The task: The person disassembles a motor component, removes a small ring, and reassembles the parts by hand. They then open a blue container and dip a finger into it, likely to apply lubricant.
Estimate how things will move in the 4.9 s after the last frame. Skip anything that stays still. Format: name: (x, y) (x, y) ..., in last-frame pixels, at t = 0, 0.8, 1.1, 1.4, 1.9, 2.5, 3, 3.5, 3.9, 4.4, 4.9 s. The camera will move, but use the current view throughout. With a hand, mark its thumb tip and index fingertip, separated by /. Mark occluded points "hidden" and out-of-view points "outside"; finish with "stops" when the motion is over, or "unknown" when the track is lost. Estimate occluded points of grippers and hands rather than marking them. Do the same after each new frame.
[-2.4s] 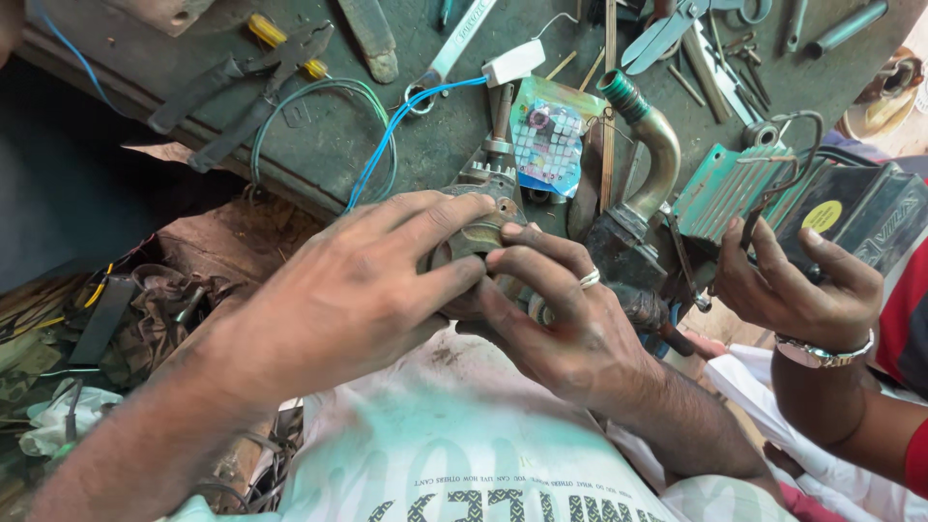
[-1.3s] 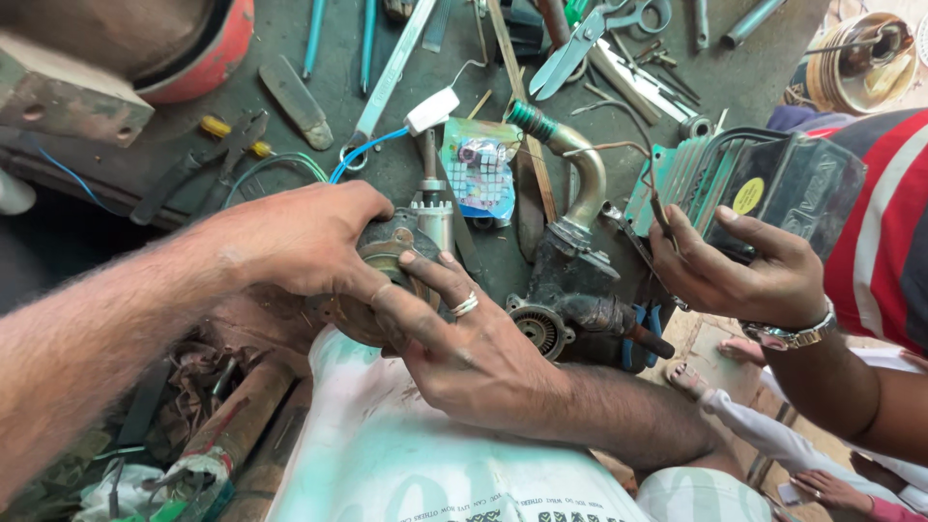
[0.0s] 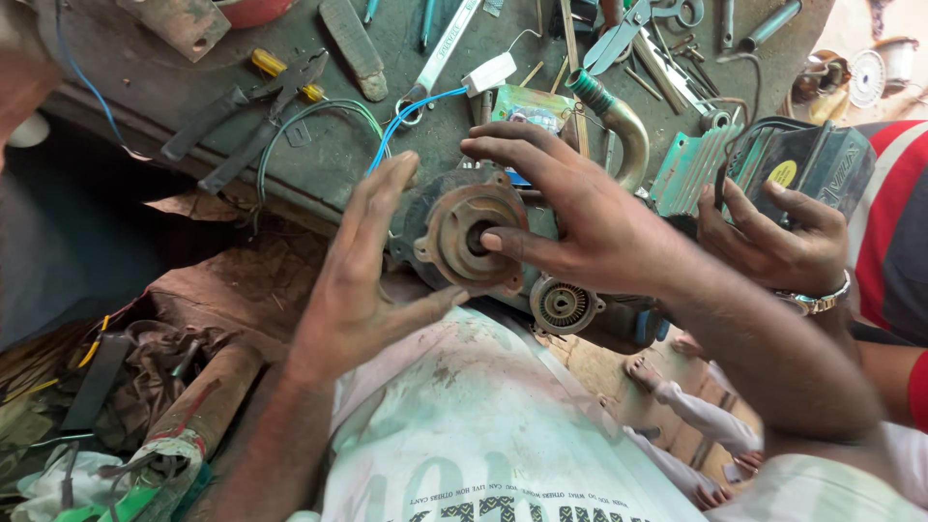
left hand: (462, 298)/(406, 158) (444, 308)/(462, 144) (444, 310)/(458, 155) (435, 313)/(447, 153) (427, 309)/(447, 161) (434, 304)/(452, 168) (429, 302)/(450, 175) (444, 301)/(458, 175) (445, 293)/(459, 174) (440, 285)/(458, 173) (423, 297)/(452, 187)
right hand: (484, 249)/(463, 138) (491, 261)/(449, 162) (476, 246)/(439, 165) (490, 262)/(470, 217) (506, 272)/(487, 237) (514, 273)/(477, 240) (465, 310)/(483, 254) (493, 301)/(518, 244) (477, 409)/(477, 293) (474, 368)/(409, 363) (805, 406)/(851, 255)

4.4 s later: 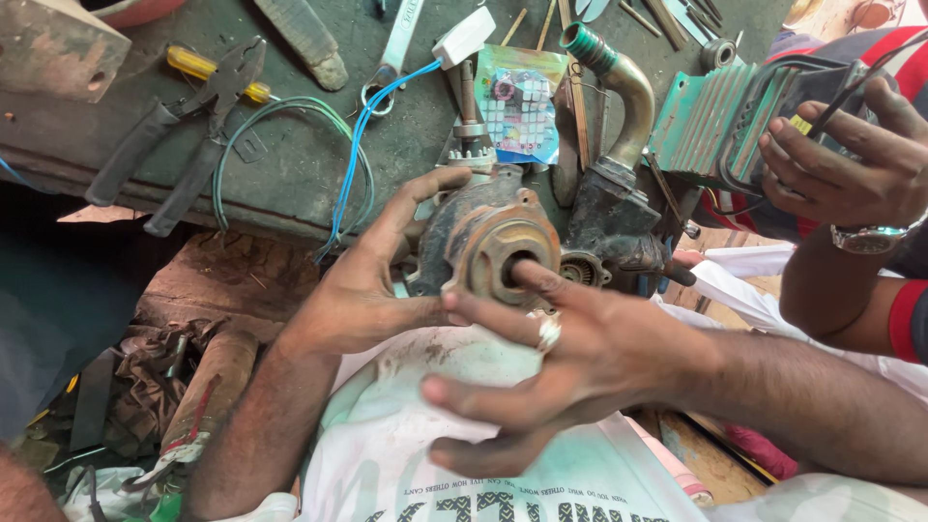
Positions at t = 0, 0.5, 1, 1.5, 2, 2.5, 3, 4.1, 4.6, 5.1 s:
round rusty motor housing with long bolts: (490, 246) (477, 256) (478, 272) (630, 429) (566, 279) (526, 298) (485, 296) (440, 301) (459, 295) (425, 237)
small pink seal ring: hidden (641, 293) (646, 336) (688, 339) (698, 359) (673, 339) (511, 310) (443, 314) (440, 299) (445, 272)
left hand: (466, 312)/(462, 175) (446, 321)/(456, 189) (479, 340)/(463, 200) (592, 460)/(666, 482) (544, 319)/(577, 269) (559, 342)/(476, 255) (503, 343)/(442, 251) (461, 355)/(381, 250) (489, 352)/(394, 226) (439, 299)/(377, 165)
right hand: (508, 381)/(457, 415) (856, 415)/(907, 258) (815, 473)/(824, 333) (844, 451)/(855, 334) (840, 454)/(846, 353) (737, 512)/(679, 412) outside/(529, 410) (438, 483)/(467, 400) (459, 495)/(467, 396) (465, 428)/(485, 348)

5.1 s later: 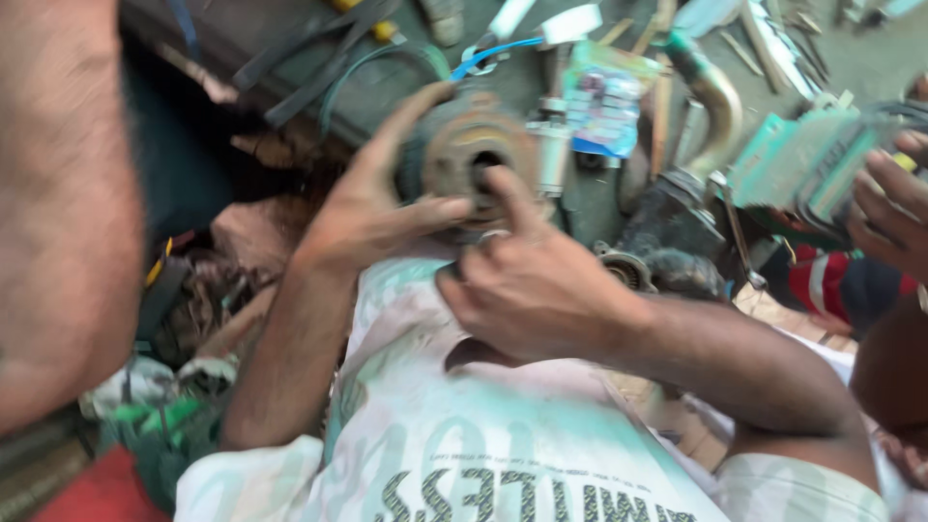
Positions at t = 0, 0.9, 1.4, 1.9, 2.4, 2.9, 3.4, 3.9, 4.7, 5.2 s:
round rusty motor housing with long bolts: (471, 157) (489, 146) (494, 143) (515, 156) (510, 149) (493, 133) (496, 141) (494, 134) (494, 141) (491, 157)
small pink seal ring: (482, 208) (504, 166) hidden hidden hidden (492, 145) hidden hidden hidden hidden
left hand: (468, 211)/(448, 86) (472, 201)/(445, 76) (476, 186)/(480, 156) (483, 210)/(473, 187) (486, 217)/(488, 181) (465, 148)/(467, 102) (486, 168)/(485, 65) (495, 174)/(506, 40) (497, 167)/(520, 79) (496, 168)/(516, 82)
right hand: (457, 364)/(499, 289) (470, 302)/(513, 265) (461, 340)/(483, 271) (447, 332)/(480, 290) (498, 321)/(462, 267) (538, 237)/(554, 170) (502, 239)/(507, 170) (507, 233)/(508, 163) (541, 227)/(521, 150) (517, 222)/(504, 164)

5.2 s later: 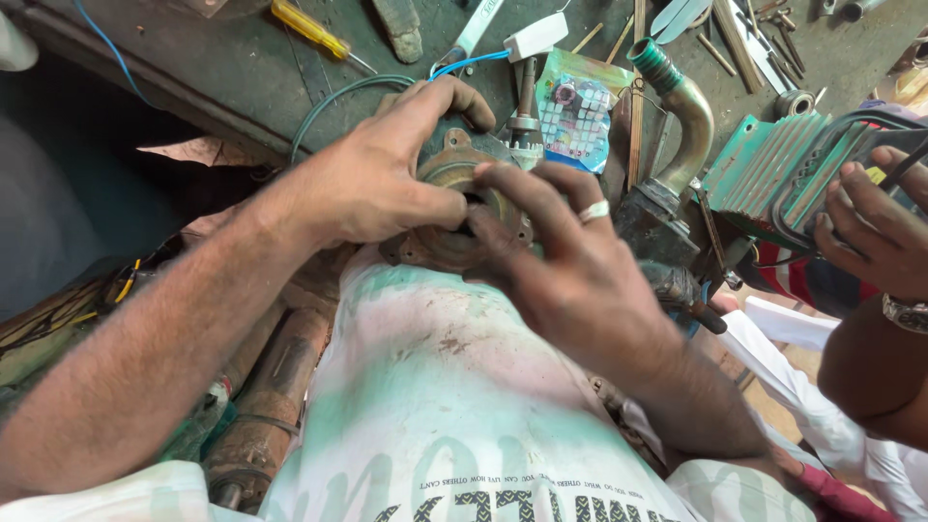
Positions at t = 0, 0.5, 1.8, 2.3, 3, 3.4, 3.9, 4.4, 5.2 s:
round rusty motor housing with long bolts: (457, 200) (463, 199) (465, 191) (457, 172) (458, 218) (456, 211) (478, 200) (462, 193) (453, 223)
left hand: (463, 211)/(479, 119) (462, 207)/(470, 102) (470, 222)/(463, 110) (471, 213)/(459, 82) (454, 213)/(454, 157) (452, 213)/(485, 86) (459, 208)/(484, 60) (458, 199)/(493, 57) (461, 247)/(452, 220)
right hand: (488, 264)/(470, 211) (488, 217)/(453, 58) (469, 235)/(392, 62) (463, 217)/(379, 23) (457, 200)/(383, 17) (462, 200)/(386, 17) (462, 188)/(392, 6) (516, 209)/(481, 100) (549, 342)/(544, 305)

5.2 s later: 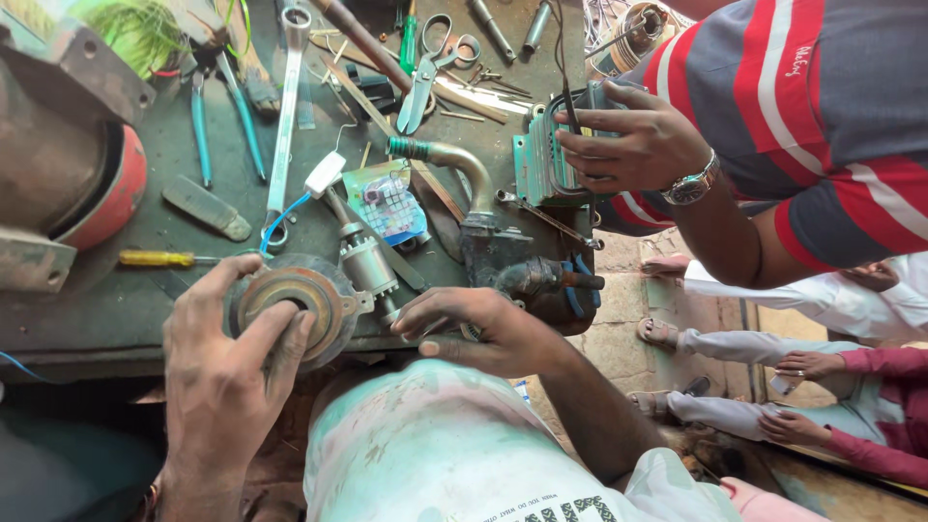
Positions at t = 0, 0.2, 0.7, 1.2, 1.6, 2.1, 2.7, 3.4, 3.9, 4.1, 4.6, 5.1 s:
small pink seal ring: hidden hidden hidden (248, 335) (228, 338) (217, 339) (230, 341) (249, 334) (279, 353) (285, 349) (297, 334) (299, 336)
left hand: (310, 324)/(292, 309) (307, 326)/(289, 310) (297, 318)/(275, 308) (287, 313)/(271, 298) (268, 317)/(277, 275) (228, 278)/(247, 253) (265, 320)/(276, 298) (278, 320)/(281, 274) (291, 355)/(295, 327) (295, 348)/(276, 336) (309, 333)/(286, 324) (304, 335)/(289, 320)
right hand: (424, 354)/(403, 330) (420, 356)/(400, 330) (417, 353)/(396, 324) (416, 341)/(397, 313) (410, 349)/(389, 321) (406, 355)/(385, 326) (397, 359)/(377, 333) (401, 321)/(367, 308) (374, 345)/(348, 330) (369, 353)/(351, 335) (371, 351)/(350, 327) (379, 355)/(361, 260)

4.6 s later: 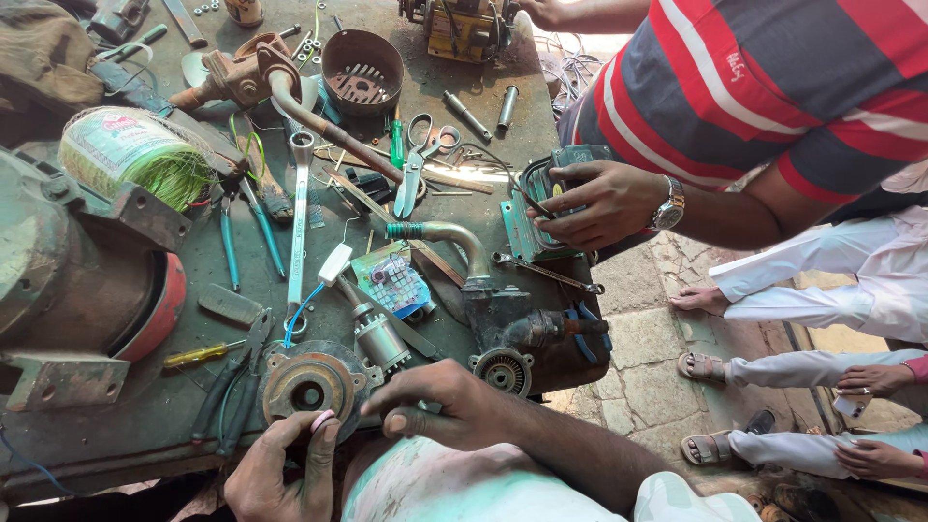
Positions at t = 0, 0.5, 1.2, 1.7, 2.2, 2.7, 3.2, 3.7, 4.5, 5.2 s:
small pink seal ring: (323, 421) (325, 423) (344, 418) (359, 414) (360, 420) (360, 427) (353, 439) (352, 447) stops
left hand: (334, 418)/(313, 413) (329, 422)/(315, 409) (312, 433)/(311, 425) (319, 443)/(284, 420) (327, 435)/(316, 421) (321, 439)/(313, 414) (344, 449)/(328, 430) (350, 454)/(329, 428) (361, 459)/(344, 436) (353, 456)/(360, 436)
right hand: (389, 429)/(369, 408) (391, 434)/(364, 353) (340, 459)/(308, 428) (355, 429)/(353, 394) (348, 450)/(328, 418) (364, 457)/(348, 403) (363, 465)/(343, 424) (362, 444)/(338, 430) (363, 465)/(361, 447) (365, 484)/(355, 451)

